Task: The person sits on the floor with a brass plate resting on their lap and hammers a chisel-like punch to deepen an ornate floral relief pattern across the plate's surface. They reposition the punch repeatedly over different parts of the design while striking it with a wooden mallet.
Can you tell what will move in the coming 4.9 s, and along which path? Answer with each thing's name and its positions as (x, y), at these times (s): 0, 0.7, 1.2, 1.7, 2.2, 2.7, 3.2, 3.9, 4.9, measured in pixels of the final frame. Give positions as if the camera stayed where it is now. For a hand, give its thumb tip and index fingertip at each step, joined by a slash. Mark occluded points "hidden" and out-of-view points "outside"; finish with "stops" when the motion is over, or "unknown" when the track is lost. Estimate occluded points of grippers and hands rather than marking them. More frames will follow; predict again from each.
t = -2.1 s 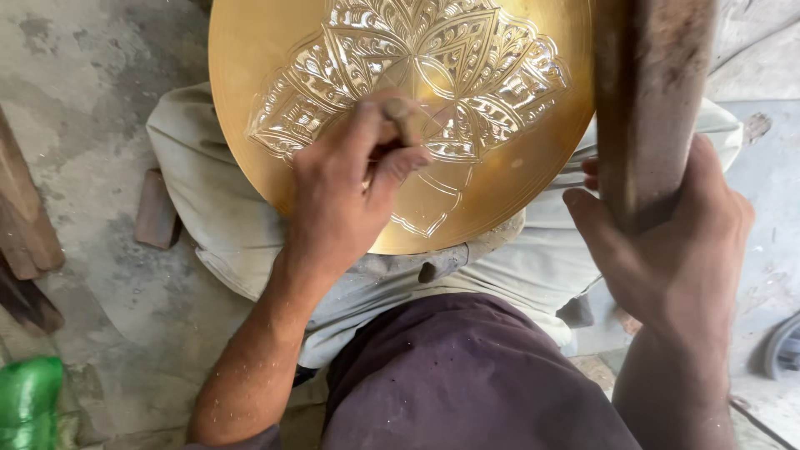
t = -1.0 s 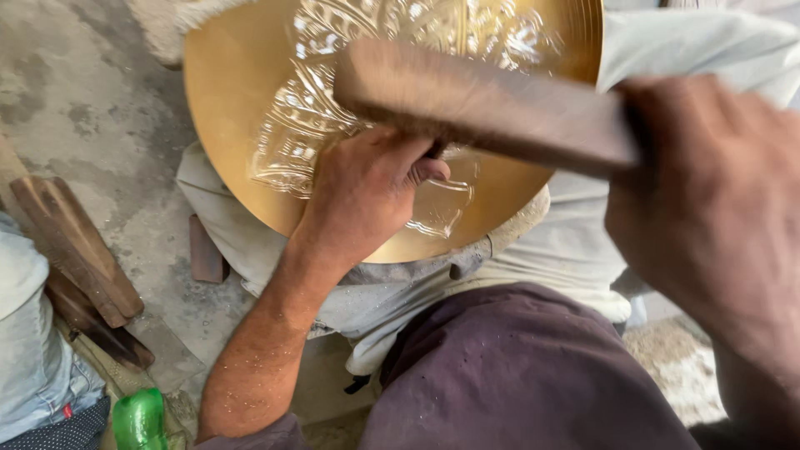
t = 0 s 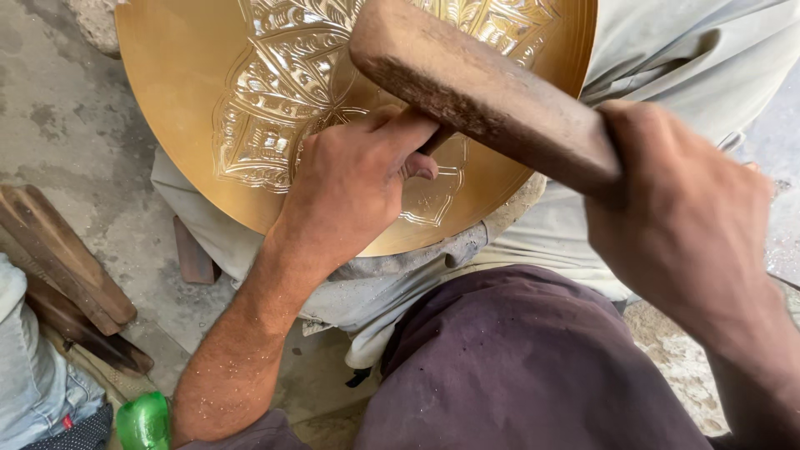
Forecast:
wooden-handled engraving punch: (432, 140) (425, 141) (422, 151) (425, 162) (210, 315) (341, 219) (454, 125) (464, 122) (437, 141)
wooden mallet stick: (500, 103) (639, 183) (628, 163) (618, 147) (706, 160) (737, 136) outside (782, 37) (601, 85)
left hand: (425, 146)/(440, 119) (408, 154)/(423, 125) (407, 170)/(417, 137) (410, 178)/(423, 147) (237, 301)/(214, 298) (377, 225)/(347, 211) (469, 146)/(457, 106) (459, 146)/(472, 105) (433, 159)/(440, 128)
right hand: (585, 166)/(610, 137) (568, 169)/(580, 154) (560, 180)/(591, 124) (554, 232)/(553, 202) (652, 179)/(683, 160) (654, 184)/(679, 170) (695, 152)/(758, 106) (699, 141)/(774, 56) (660, 126)/(649, 117)

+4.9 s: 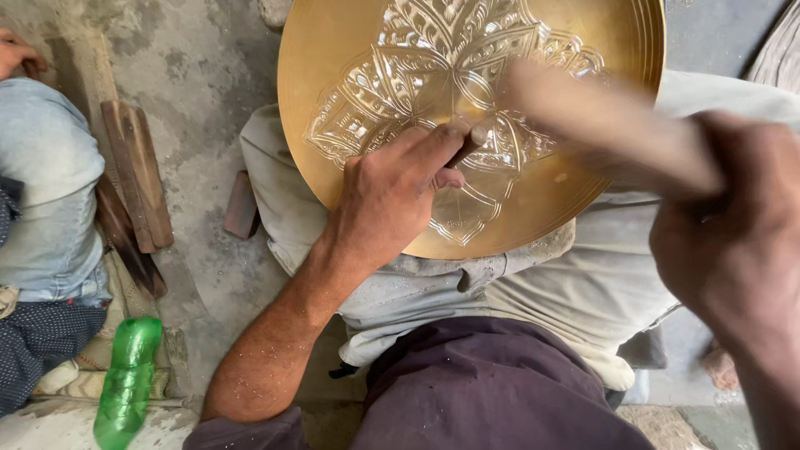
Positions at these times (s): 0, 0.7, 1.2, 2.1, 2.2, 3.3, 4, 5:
wooden-handled engraving punch: (462, 148) (428, 158) (402, 160) (452, 158) (462, 165) (444, 201) (450, 103) (405, 119)
wooden mallet stick: (625, 135) (580, 135) (544, 133) (684, 210) (657, 218) (577, 267) (752, 100) outside
left hand: (456, 164)/(467, 135) (441, 165)/(432, 136) (421, 177)/(400, 153) (449, 175)/(473, 125) (443, 177)/(475, 136) (426, 162)/(448, 173) (458, 120)/(451, 70) (434, 133)/(411, 107)
right hand: (674, 187)/(661, 172) (680, 169)/(646, 106) (672, 172)/(628, 112) (602, 253)/(665, 198) (583, 247)/(628, 213) (541, 290)/(580, 272) (689, 201)/(755, 144) (747, 80)/(716, 39)

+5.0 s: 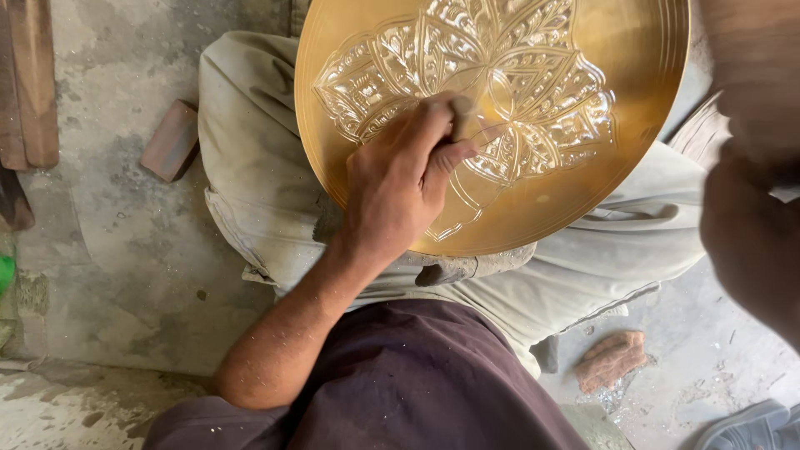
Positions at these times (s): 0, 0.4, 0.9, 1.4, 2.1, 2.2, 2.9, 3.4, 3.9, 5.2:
wooden-handled engraving punch: (455, 122) (509, 140) (483, 144) (478, 129) (416, 147) (409, 141) (463, 140) (477, 142) (417, 145) (393, 143)
wooden mallet stick: (756, 81) (737, 188) (616, 160) (710, 217) (599, 113) (629, 77) (632, 146) (708, 158) (568, 118) (534, 109)
left hand: (479, 144)/(465, 114) (499, 151)/(516, 124) (483, 152)/(501, 115) (477, 153)/(484, 113) (436, 149)/(415, 125) (433, 152)/(406, 133) (465, 157)/(470, 121) (458, 143)/(477, 123) (431, 154)/(413, 129) (419, 156)/(389, 133)
right hand: (719, 173)/(708, 134) (694, 205)/(684, 194) (674, 214)/(676, 193) (683, 214)/(686, 204) (773, 161)/(766, 147) (771, 173)/(764, 157) (709, 217)/(693, 158) (667, 192)/(663, 183) (666, 159)/(655, 132) (670, 124)/(654, 89)

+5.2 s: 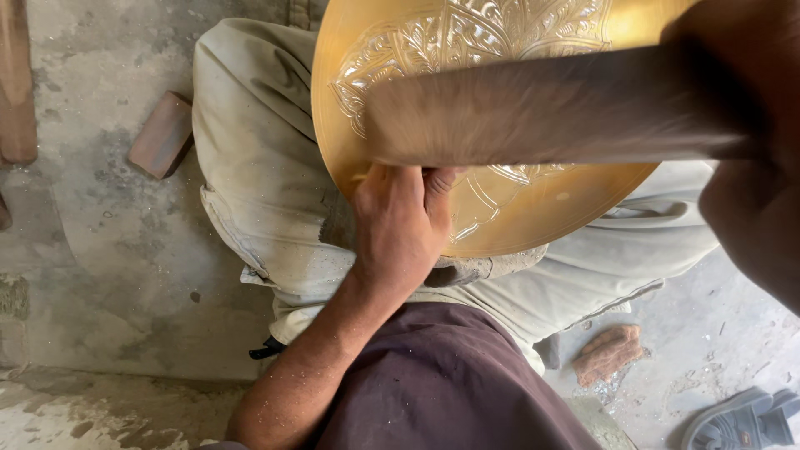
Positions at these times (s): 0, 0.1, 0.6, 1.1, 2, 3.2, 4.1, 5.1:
wooden-handled engraving punch: (439, 144) (437, 144) (515, 143) (551, 208) (524, 133) (473, 128) (491, 141) (491, 130)
wooden mallet stick: (575, 110) (633, 70) (644, 154) (643, 252) (704, 143) (772, 108) (773, 153) (723, 161)
left hand: (464, 158)/(434, 135) (478, 156)/(447, 136) (490, 153)/(501, 132) (520, 170)/(536, 167) (513, 150)/(531, 115) (479, 149)/(480, 115) (485, 159)/(492, 128) (486, 160)/(495, 106)
right hand: (719, 127)/(707, 92) (728, 139)/(721, 104) (700, 200)/(711, 177) (592, 272)/(630, 254) (698, 215)/(698, 213) (702, 147)/(710, 122) (717, 202)/(708, 175) (641, 234)/(702, 204)

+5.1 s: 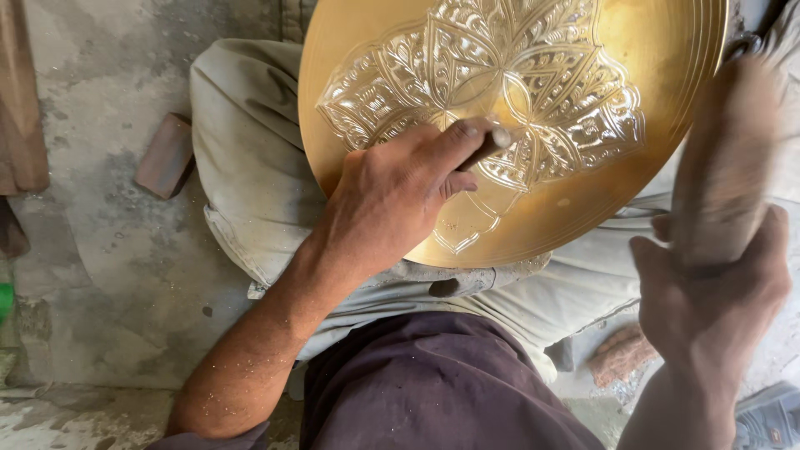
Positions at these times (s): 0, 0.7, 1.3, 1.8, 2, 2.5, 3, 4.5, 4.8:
wooden-handled engraving punch: (481, 150) (424, 164) (433, 179) (440, 191) (428, 200) (396, 224) (447, 178) (249, 205) (493, 165)
wooden mallet stick: (725, 169) (620, 91) (556, 182) (581, 161) (511, 192) (432, 139) (638, 132) (544, 342) (548, 297)
left hand: (478, 179)/(484, 127) (454, 181)/(426, 167) (438, 192)/(405, 158) (452, 203)/(436, 172) (434, 207)/(412, 195) (424, 199)/(397, 193) (459, 202)/(443, 177) (297, 212)/(268, 189) (504, 201)/(498, 155)
right hand: (644, 244)/(705, 213) (690, 165)/(686, 101) (671, 214)/(674, 168) (695, 193)/(675, 150) (643, 204)/(607, 153) (653, 184)/(612, 121) (707, 194)/(729, 118) (551, 269)/(566, 244) (524, 310)/(560, 282)

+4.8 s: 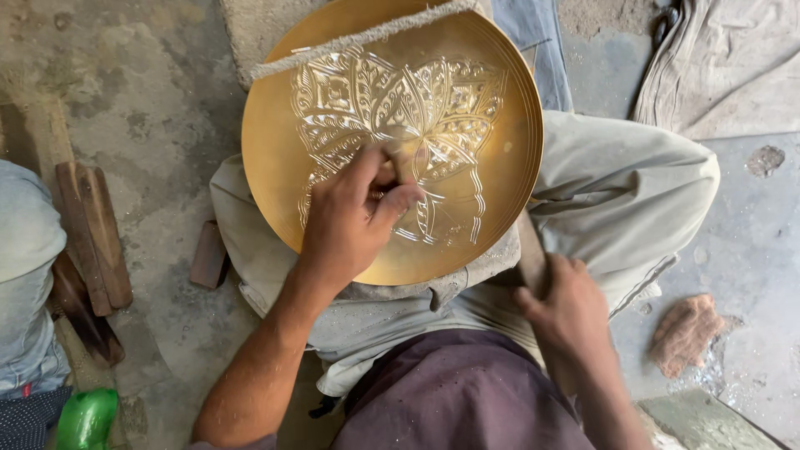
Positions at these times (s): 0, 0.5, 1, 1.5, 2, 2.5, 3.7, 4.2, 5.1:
wooden-handled engraving punch: (401, 167) (423, 167) (460, 207) (444, 195) (438, 201) (437, 189) (459, 209) (458, 234) (449, 199)
wooden mallet stick: (535, 275) (650, 133) (582, 246) (579, 210) (539, 228) (601, 275) (600, 242) (614, 304) (546, 197)
left hand: (420, 192)/(402, 159) (435, 194)/(425, 151) (442, 196)/(464, 202) (437, 192)/(461, 185) (424, 207)/(447, 184) (434, 215)/(438, 181) (441, 216)/(448, 201) (452, 229)/(444, 225) (424, 195)/(443, 181)
right hand: (520, 294)/(548, 260) (577, 215)/(622, 179) (559, 282)/(590, 254) (573, 262)/(602, 231) (571, 289)/(583, 259) (562, 272)/(581, 255) (560, 292)/(610, 272) (535, 314)/(558, 304) (590, 227)/(593, 198)

